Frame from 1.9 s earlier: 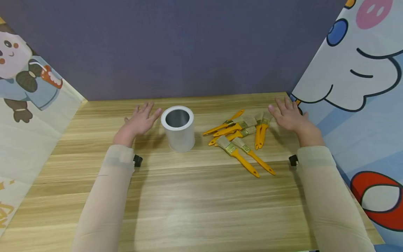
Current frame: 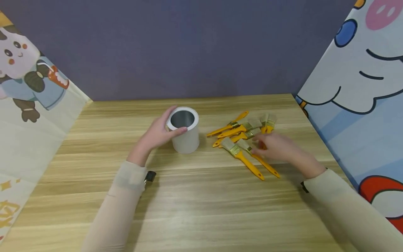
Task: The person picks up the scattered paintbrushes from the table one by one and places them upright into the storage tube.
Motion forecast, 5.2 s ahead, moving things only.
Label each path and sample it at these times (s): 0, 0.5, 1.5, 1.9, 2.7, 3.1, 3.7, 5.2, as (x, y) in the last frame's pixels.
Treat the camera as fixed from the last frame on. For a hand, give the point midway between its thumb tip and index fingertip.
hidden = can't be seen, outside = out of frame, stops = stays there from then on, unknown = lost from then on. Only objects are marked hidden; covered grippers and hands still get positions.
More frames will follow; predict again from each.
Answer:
narrow yellow-handled paintbrush: (259, 158) (259, 159) (257, 147) (223, 97) (179, 115) (178, 120) (180, 124) (180, 124)
right hand: (254, 147) (251, 153) (248, 139) (225, 95) (177, 114) (177, 120) (187, 110) (230, 145)

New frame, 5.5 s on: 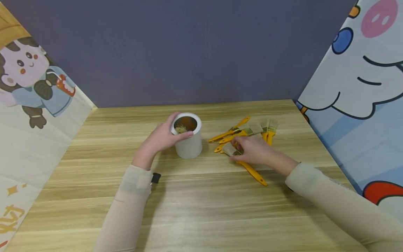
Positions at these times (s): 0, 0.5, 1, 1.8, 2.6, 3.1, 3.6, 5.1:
wide yellow-handled paintbrush: (244, 164) (244, 164) (244, 164) (232, 117) (192, 96) (181, 121) (178, 126) (177, 127)
right hand: (233, 154) (234, 154) (234, 156) (234, 109) (193, 88) (179, 114) (180, 115) (269, 115)

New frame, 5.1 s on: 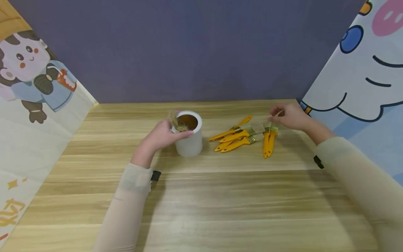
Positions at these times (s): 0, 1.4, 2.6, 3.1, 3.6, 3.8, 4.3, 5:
wide yellow-handled paintbrush: (272, 138) (295, 140) (275, 98) (239, 80) (217, 84) (203, 84) (181, 104) (184, 121)
right hand: (272, 115) (286, 131) (279, 88) (245, 71) (222, 75) (208, 77) (182, 95) (184, 111)

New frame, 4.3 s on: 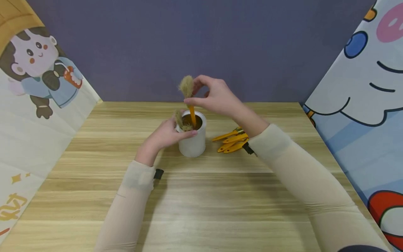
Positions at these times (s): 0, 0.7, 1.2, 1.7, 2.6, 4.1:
wide yellow-handled paintbrush: (190, 103) (191, 121) stops
narrow yellow-handled paintbrush: (274, 148) (274, 148) (274, 148) (274, 148) (274, 148) (288, 149)
right hand: (189, 95) (190, 110) (192, 106) (192, 118) (235, 99) (284, 141)

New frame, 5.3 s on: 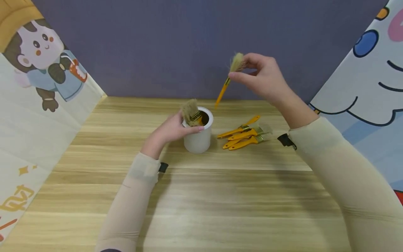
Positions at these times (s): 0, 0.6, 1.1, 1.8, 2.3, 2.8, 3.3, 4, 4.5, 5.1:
narrow yellow-handled paintbrush: (229, 78) (207, 103) (204, 114) (203, 116) (200, 115) (200, 115) hidden hidden hidden hidden
small yellow-handled paintbrush: (234, 132) (234, 132) (234, 132) (234, 132) (234, 132) (234, 132) (234, 132) (234, 132) (238, 131) (240, 126)
right hand: (234, 72) (209, 95) (205, 108) (204, 112) (208, 107) (230, 102) (251, 103) (253, 123) (248, 126) (251, 127)

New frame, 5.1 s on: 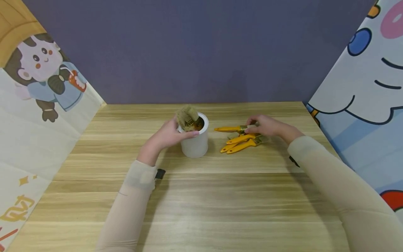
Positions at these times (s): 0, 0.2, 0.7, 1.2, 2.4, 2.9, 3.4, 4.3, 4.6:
small yellow-handled paintbrush: (235, 129) (238, 126) (245, 114) (236, 101) (190, 112) (188, 118) stops
right hand: (248, 129) (249, 125) (249, 109) (239, 92) (190, 109) (187, 113) (185, 113) (182, 112) (185, 116)

